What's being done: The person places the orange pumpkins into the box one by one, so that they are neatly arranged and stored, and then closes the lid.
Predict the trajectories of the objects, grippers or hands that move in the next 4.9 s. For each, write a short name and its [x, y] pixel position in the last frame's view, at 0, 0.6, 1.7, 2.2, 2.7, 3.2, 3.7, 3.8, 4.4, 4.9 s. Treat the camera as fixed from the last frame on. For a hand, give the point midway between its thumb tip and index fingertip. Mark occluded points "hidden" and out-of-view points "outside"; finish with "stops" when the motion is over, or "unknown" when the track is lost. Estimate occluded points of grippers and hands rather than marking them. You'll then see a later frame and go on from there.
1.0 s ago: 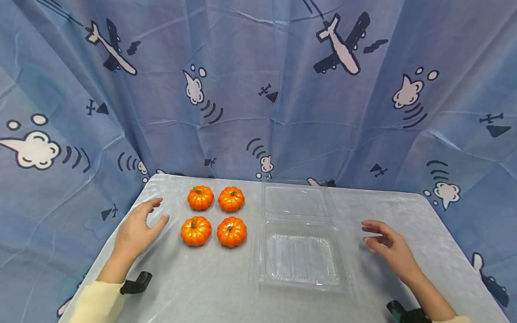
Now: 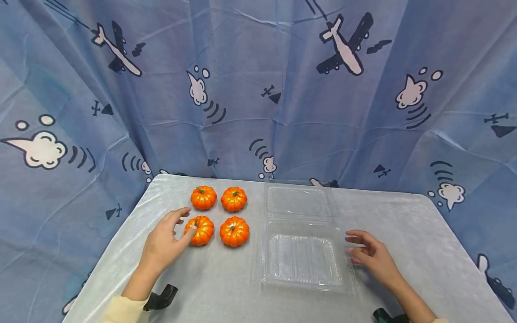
left hand: [202, 218] [220, 222] [240, 231] [240, 231] [241, 231] [240, 231] [239, 232] [239, 232] [241, 230] [242, 224]

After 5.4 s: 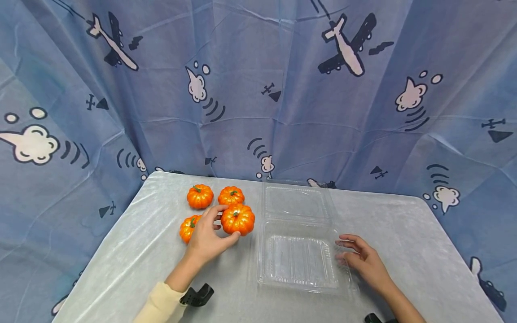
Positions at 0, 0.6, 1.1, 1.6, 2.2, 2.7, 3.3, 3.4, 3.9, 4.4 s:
small orange pumpkin: [238, 220] [244, 222] [252, 225] [262, 229] [277, 234] [292, 236] [308, 245] [311, 248] [315, 254] [317, 262]
left hand: [243, 220] [249, 221] [258, 225] [268, 228] [282, 233] [297, 235] [315, 243] [316, 245] [321, 252] [322, 259]

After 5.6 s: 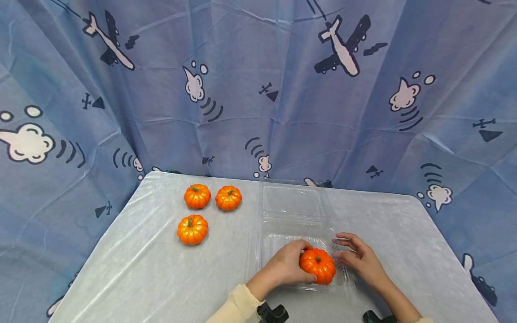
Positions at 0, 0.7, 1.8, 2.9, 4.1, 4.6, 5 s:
left hand: [323, 265] [325, 265] [324, 260] [302, 233] [259, 216] [239, 208] [224, 204]

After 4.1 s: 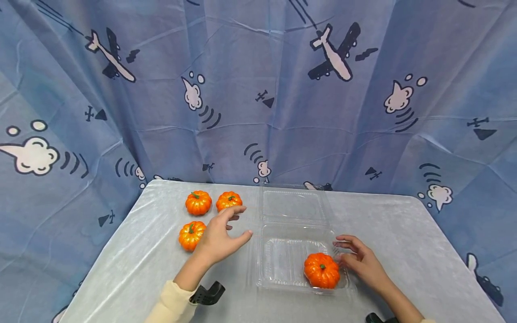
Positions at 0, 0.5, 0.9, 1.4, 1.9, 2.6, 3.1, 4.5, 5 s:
small orange pumpkin: [192, 236] [192, 236] [192, 236] [192, 236] [192, 236] [192, 236] [192, 234] [195, 232] [205, 229]
left hand: [258, 220] [238, 213] [224, 209] [208, 211] [199, 217] [198, 226] [199, 228] [203, 226] [214, 226]

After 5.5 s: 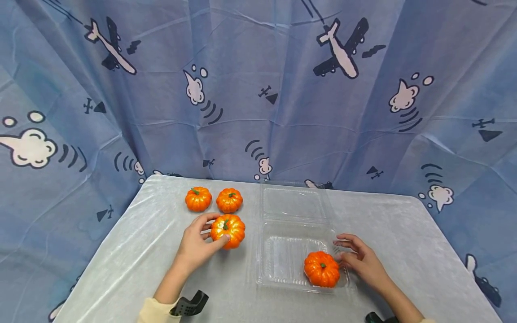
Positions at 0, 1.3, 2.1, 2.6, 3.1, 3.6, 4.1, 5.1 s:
small orange pumpkin: [228, 231] [260, 242] [276, 250] [283, 253] [285, 257] [287, 263] stops
left hand: [233, 226] [267, 235] [285, 245] [293, 246] [296, 252] [298, 257] stops

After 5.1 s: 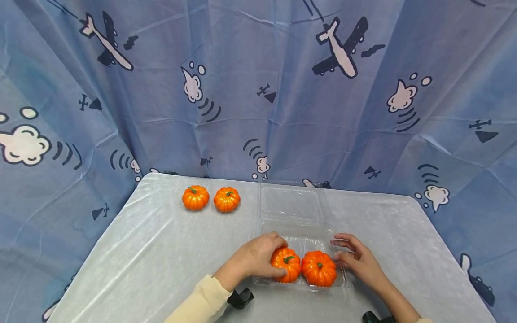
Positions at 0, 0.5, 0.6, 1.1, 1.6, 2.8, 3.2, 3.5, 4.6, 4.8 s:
left hand: [294, 259] [293, 257] [295, 255] [292, 241] [279, 224] [255, 195] [250, 191] [248, 192] [242, 194] [242, 196]

